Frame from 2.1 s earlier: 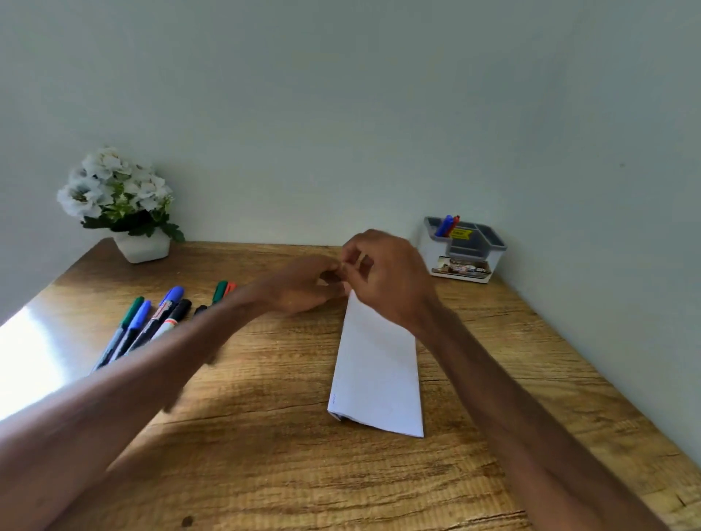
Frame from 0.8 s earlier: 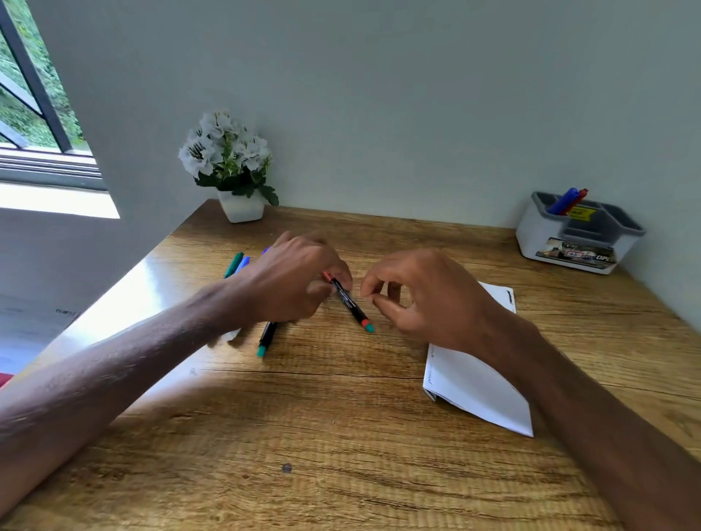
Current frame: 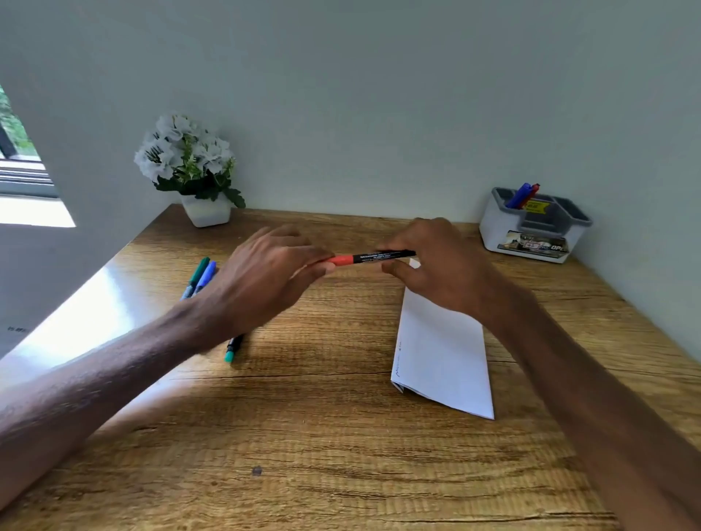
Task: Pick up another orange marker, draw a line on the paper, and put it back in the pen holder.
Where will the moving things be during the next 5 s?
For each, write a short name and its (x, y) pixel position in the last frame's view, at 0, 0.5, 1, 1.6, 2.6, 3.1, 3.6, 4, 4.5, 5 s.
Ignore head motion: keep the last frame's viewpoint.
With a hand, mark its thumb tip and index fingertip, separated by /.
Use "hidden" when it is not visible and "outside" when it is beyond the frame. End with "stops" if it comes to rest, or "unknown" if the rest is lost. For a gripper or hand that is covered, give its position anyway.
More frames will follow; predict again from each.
orange-capped marker: (375, 257) (439, 270) (434, 288) (464, 256) (479, 282) (437, 302) stops
left hand: (328, 262)/(329, 253) (398, 277)/(386, 269) (387, 290)/(379, 272) (380, 285)/(376, 266) (416, 374)/(401, 307) (412, 380)/(394, 311) (415, 382)/(392, 312) (415, 379)/(393, 307) stops
right hand: (377, 262)/(366, 245) (408, 284)/(397, 267) (401, 291)/(388, 278) (441, 247)/(430, 251) (445, 289)/(438, 283) (407, 323)/(407, 324) (409, 325)/(410, 330) (407, 330)/(408, 332) (408, 322)/(409, 328) (410, 320)/(409, 324)

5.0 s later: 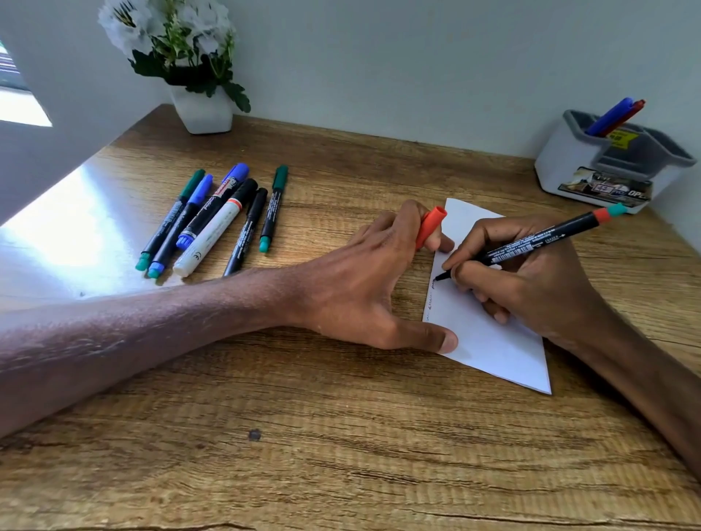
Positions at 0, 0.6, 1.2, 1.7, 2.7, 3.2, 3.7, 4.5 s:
orange-capped marker: (529, 242) (529, 238) (553, 229) (615, 188) (551, 218) (518, 223) (495, 200) outside
left hand: (456, 342)/(438, 247) (459, 341)/(440, 246) (457, 341)/(437, 249) (428, 197)/(423, 221) (430, 224)/(445, 207) (438, 233)/(457, 223) (426, 206)/(433, 201) (418, 220)/(436, 203)
right hand: (451, 266)/(450, 271) (454, 258)/(454, 265) (470, 244)/(466, 250) (521, 182)/(517, 179) (493, 209)/(480, 206) (469, 234)/(474, 224) (498, 217)/(492, 195) (671, 20)/outside

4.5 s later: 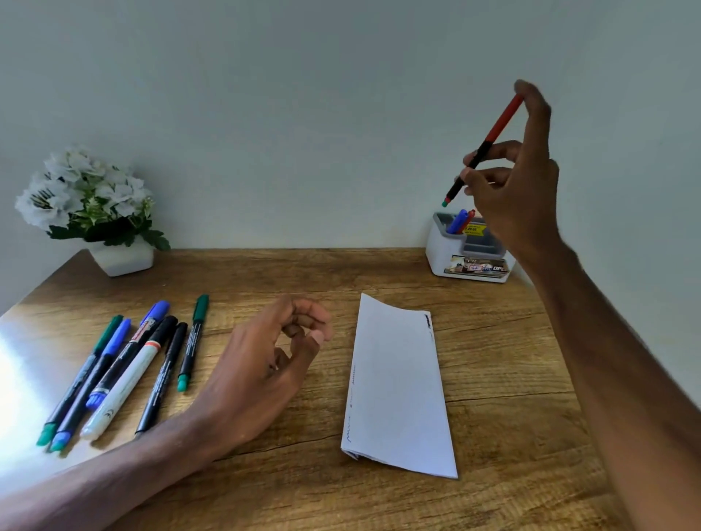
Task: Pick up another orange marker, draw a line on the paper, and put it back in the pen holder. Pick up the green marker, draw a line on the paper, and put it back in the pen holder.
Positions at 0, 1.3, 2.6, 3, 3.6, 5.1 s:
orange-capped marker: (483, 150) (458, 205) (446, 224) stops
green-capped marker: (193, 342) (193, 342) (193, 342) (193, 342) (210, 343) (302, 314)
left hand: (319, 336)/(330, 320) (339, 316)/(349, 302) (280, 295)/(294, 295) (178, 317)/(215, 309) (220, 332)/(234, 320) (277, 312)/(282, 295)
right hand: (461, 172)/(524, 92) (460, 194)/(470, 164) (302, 283)/(297, 279) (272, 330)/(262, 325) (284, 313)/(272, 309) (288, 316)/(279, 300)

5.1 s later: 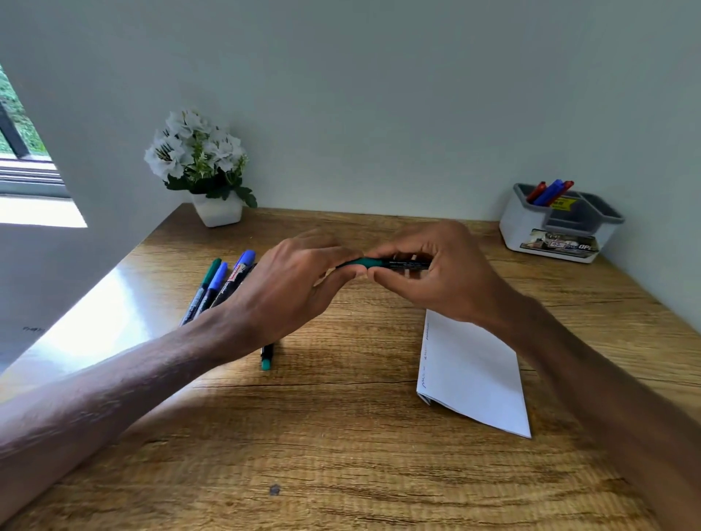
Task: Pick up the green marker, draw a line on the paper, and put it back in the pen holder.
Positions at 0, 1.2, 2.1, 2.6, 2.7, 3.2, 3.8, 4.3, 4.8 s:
green-capped marker: (394, 264) (444, 246) (480, 292) stops
left hand: (362, 264)/(364, 250) (351, 270)/(356, 256) (445, 373)/(441, 323) (440, 375)/(433, 328) stops
right hand: (370, 270)/(362, 254) (443, 250)/(413, 227) (432, 297)/(426, 284) (434, 313)/(435, 316) (436, 318)/(434, 320) (431, 319)/(430, 319) (432, 316)/(431, 318) (433, 311)/(432, 313) (434, 308)/(433, 310)

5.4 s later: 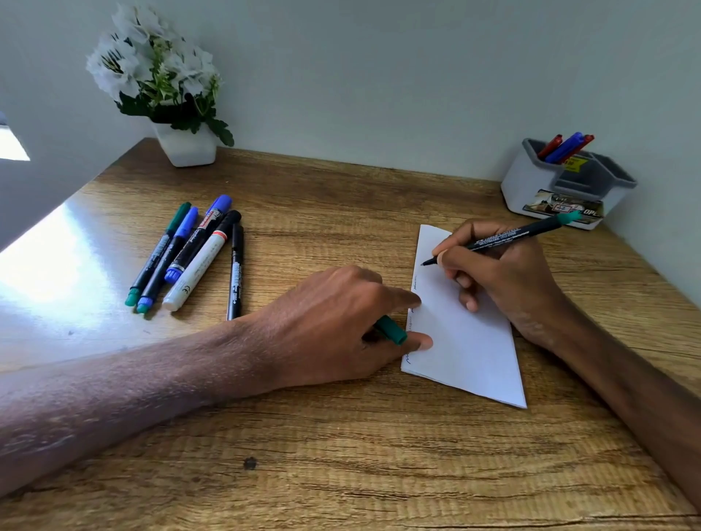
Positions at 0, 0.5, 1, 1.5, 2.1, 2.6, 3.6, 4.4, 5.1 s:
green-capped marker: (502, 239) (509, 226) (515, 224) (503, 232) (471, 239) (465, 240) (458, 241) (624, 123) (601, 105)
left hand: (444, 345)/(437, 291) (420, 267)/(414, 273) (361, 238)/(384, 256) (370, 247)/(391, 258) (392, 254)/(411, 240) (392, 252)/(399, 262) (417, 227)/(415, 239) (399, 231)/(410, 240) (398, 235)/(413, 234)
right hand: (441, 254)/(439, 257) (455, 222)/(439, 213) (466, 223)/(456, 226) (446, 233)/(441, 232) (426, 254)/(421, 241) (446, 243)/(422, 242) (456, 252)/(447, 225) (610, 122)/(685, 52) (604, 102)/(624, 52)

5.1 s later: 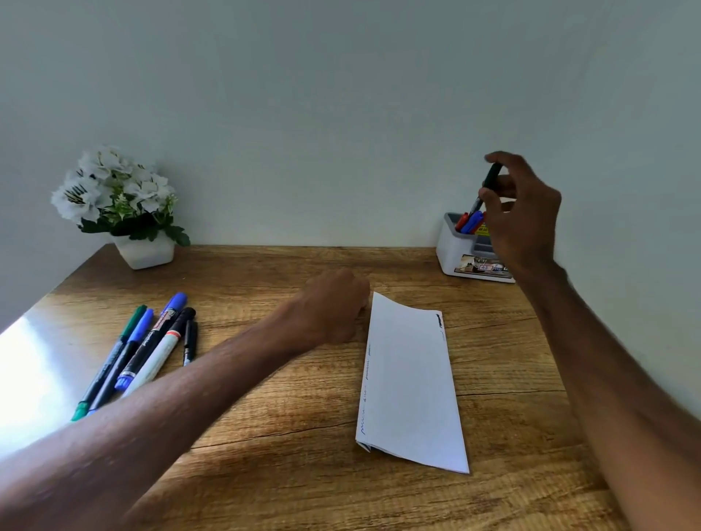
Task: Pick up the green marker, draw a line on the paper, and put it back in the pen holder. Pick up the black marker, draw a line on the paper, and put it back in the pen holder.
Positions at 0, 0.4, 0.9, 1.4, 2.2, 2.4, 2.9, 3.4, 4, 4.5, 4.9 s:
green-capped marker: (482, 195) (467, 217) stops
thin black marker: (189, 348) (189, 348) (189, 348) (189, 348) (192, 377) (220, 358) (242, 337) (271, 354) (310, 363) (315, 308) (313, 313)
thick blue-capped marker: (151, 340) (151, 340) (151, 340) (157, 330) (167, 313) (199, 306) (222, 290) hidden hidden hidden hidden
white marker with black cap: (158, 357) (158, 357) (158, 357) (158, 357) (179, 348) (216, 330) (223, 327) hidden hidden hidden hidden
left hand: (343, 311)/(358, 307) (344, 311)/(359, 306) (350, 311)/(366, 301) (284, 303)/(305, 308) (211, 350)/(191, 298) (239, 333)/(220, 288) (228, 336)/(240, 315) (270, 360)/(287, 349) (302, 369)/(313, 337) (269, 322)/(272, 295) (263, 324)/(266, 298)
right hand: (486, 190)/(490, 157) (481, 208)/(480, 191) (428, 218)/(426, 210) (323, 291)/(317, 286) (296, 335)/(285, 333) (297, 340)/(284, 337) (304, 340)/(291, 337) (304, 336)/(291, 329) (278, 318)/(272, 329) (286, 325)/(273, 314) (281, 326)/(266, 304)

